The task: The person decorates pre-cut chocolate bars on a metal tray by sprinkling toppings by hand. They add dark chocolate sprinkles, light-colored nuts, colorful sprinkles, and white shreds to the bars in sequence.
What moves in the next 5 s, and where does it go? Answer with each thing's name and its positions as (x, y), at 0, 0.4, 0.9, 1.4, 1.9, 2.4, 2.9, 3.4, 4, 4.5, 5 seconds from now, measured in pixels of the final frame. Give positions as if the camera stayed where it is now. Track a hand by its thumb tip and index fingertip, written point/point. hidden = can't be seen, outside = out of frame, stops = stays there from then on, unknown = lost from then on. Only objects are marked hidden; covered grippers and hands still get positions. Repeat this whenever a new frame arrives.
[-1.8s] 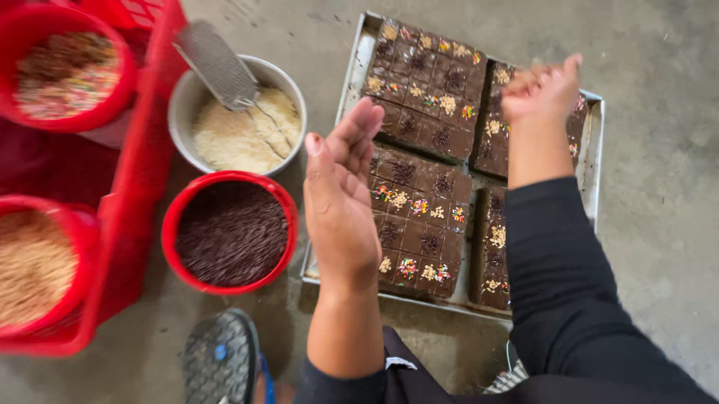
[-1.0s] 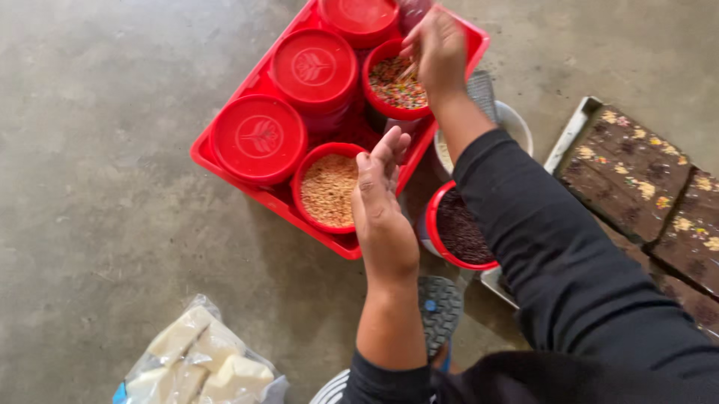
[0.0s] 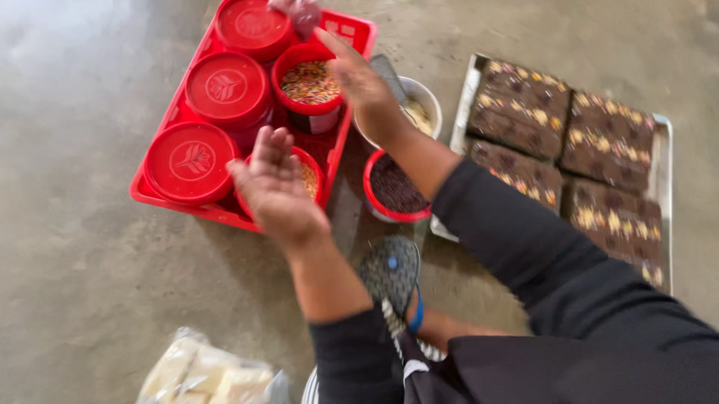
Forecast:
red tub of chocolate sprinkles: (397, 185) (397, 185) (397, 185) (397, 185) (397, 185) (410, 181) (353, 176) stops
metal bowl of grated cheese: (411, 112) (411, 112) (411, 112) (411, 112) (411, 112) (411, 112) (403, 114) (421, 118) (429, 125) stops
small metal grater: (388, 79) (388, 79) (388, 79) (388, 79) (388, 79) (388, 79) (388, 79) (401, 90) (410, 84) stops
pinch of white cheese shreds: hidden hidden hidden hidden hidden hidden hidden hidden (420, 131) (427, 131) (528, 159)
left hand: (242, 170)/(277, 132) (447, 213)/(463, 204) (538, 175)/(531, 176) (529, 189)/(515, 214) (430, 118)/(433, 133) (425, 100)/(430, 112) (422, 91)/(425, 96) (454, 95)/(438, 94) (415, 83)/(424, 90) (409, 80)/(419, 90) (448, 82)/(459, 98)
right hand: (338, 72)/(325, 41) (505, 189)/(490, 178) (620, 183)/(611, 169) (623, 191)/(619, 177) (536, 230)/(532, 216) (408, 188)/(403, 172) (415, 156)/(403, 149) (407, 133)/(415, 128) (418, 135)/(422, 130) (426, 133)/(429, 130) (529, 159)/(532, 158)

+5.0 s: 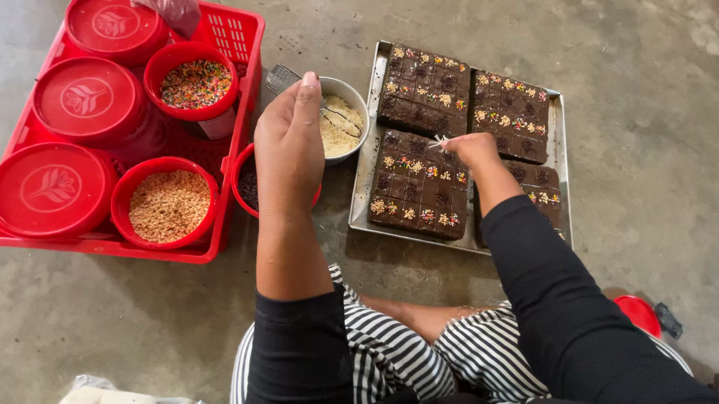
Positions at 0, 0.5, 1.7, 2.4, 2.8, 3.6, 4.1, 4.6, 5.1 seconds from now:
pinch of white cheese shreds: hidden hidden hidden (375, 111) (471, 150) (462, 159) (454, 160) stops
left hand: (308, 78)/(333, 92) (297, 77)/(325, 93) (283, 74)/(301, 81) (285, 77)/(302, 73) (332, 84)/(350, 99) (320, 84)/(336, 88) (297, 77)/(316, 82) (292, 74)/(301, 71) (300, 76)/(315, 77)
right hand: (442, 142)/(445, 140) (437, 151)/(443, 150) (336, 136)/(336, 134) (385, 113)/(385, 110) (471, 150)/(471, 148) (477, 164)/(464, 161) (323, 126)/(328, 121) (322, 127)/(330, 126) (408, 126)/(411, 121)

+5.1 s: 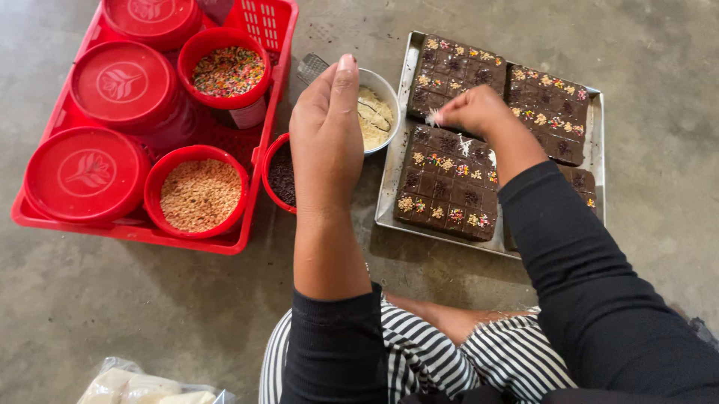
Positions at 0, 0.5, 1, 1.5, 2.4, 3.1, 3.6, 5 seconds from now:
pinch of white cheese shreds: (431, 118) (433, 137) stops
pinch of white cheese shreds: hidden hidden hidden hidden (430, 158) (427, 182) hidden (426, 182)
left hand: (345, 63)/(357, 66) (348, 66)/(362, 67) (349, 66)/(360, 66) (344, 62)/(343, 60) (355, 65)/(374, 70) (354, 65)/(368, 68) (353, 62)/(365, 73) (435, 103)/(408, 106)
right hand: (438, 120)/(441, 116) (437, 138)/(439, 136) (429, 116)/(420, 119) (354, 133)/(359, 128) (436, 156)/(436, 151) (441, 179)/(430, 181) (368, 128)/(372, 124) (465, 182)/(468, 179)

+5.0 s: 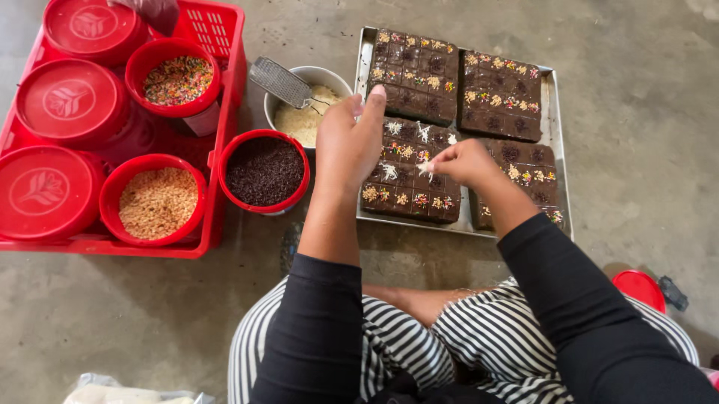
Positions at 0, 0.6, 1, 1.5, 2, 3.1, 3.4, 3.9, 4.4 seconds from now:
pinch of white cheese shreds: hidden hidden hidden hidden hidden hidden hidden (455, 141) (447, 185)
left hand: (378, 90)/(358, 97) (384, 108)/(360, 110) (383, 106)/(358, 111) (374, 103)/(352, 108) (289, 69)/(310, 85) (291, 64)/(308, 88) (290, 64)/(306, 85) (348, 85)/(355, 109) (395, 123)/(374, 143)
right hand: (431, 168)/(435, 165) (424, 171)/(427, 172) (424, 176)/(428, 175) (441, 183)/(422, 179) (369, 141)/(367, 128) (326, 123)/(335, 119) (324, 112)/(328, 112) (459, 140)/(458, 137) (445, 182)/(452, 185)

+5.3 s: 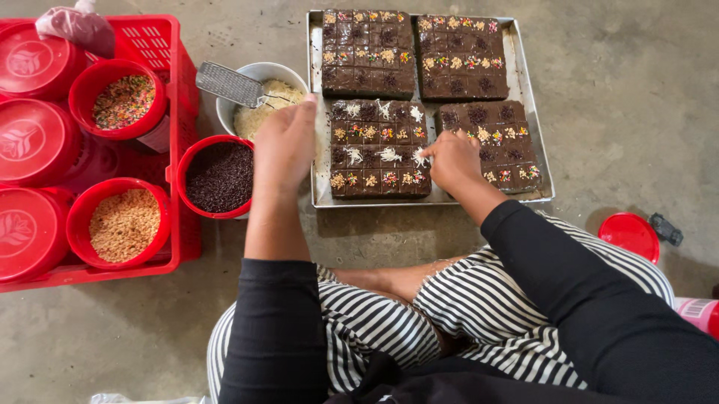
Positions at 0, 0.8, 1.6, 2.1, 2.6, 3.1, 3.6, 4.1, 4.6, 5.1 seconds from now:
pinch of white cheese shreds: hidden hidden hidden (475, 143) (466, 159) stops
left hand: (308, 99)/(308, 111) (203, 71)/(226, 68) (298, 83)/(319, 100) (414, 143)/(408, 153) (402, 143)/(397, 149) (387, 133)/(383, 139) (240, 76)/(259, 82) (197, 67)/(221, 58) (199, 63)/(219, 54) (293, 78)/(311, 83)
right hand: (435, 155)/(423, 157) (251, 122)/(263, 122) (310, 109)/(317, 108) (468, 144)/(473, 144) (467, 159)/(473, 159) (483, 163)/(469, 162) (435, 129)/(428, 122) (262, 115)/(272, 116) (283, 114)/(285, 110) (370, 77)/(367, 77)

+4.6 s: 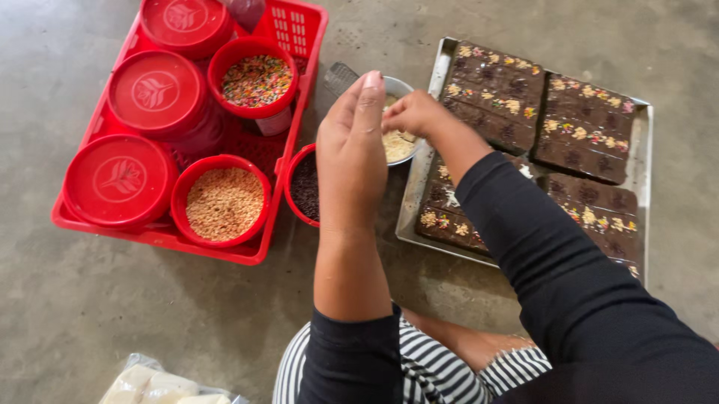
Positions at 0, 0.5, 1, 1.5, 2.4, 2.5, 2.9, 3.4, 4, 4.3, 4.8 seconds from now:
pinch of white cheese shreds: hidden (491, 124) (624, 234) (591, 241) (601, 244) stops
pinch of white cheese shreds: hidden hidden hidden hidden hidden hidden hidden hidden (384, 131) (420, 116) (647, 206)
left hand: (372, 83)/(382, 73) (439, 114)/(447, 120) (523, 208)/(511, 205) (513, 212)/(500, 210) (450, 132)/(450, 135) (393, 98)/(403, 96) (332, 85)/(344, 69) (344, 77)/(362, 63) (368, 80)/(383, 75) (401, 92)/(411, 92) (483, 159)/(487, 164)
right hand: (382, 129)/(384, 126) (496, 126)/(489, 123) (608, 229)/(609, 227) (582, 241)/(584, 240) (611, 226)/(603, 214) (587, 206)/(583, 193) (377, 143)/(375, 129) (366, 129)/(368, 124) (382, 133)/(388, 129) (429, 119)/(426, 120) (654, 209)/(651, 210)

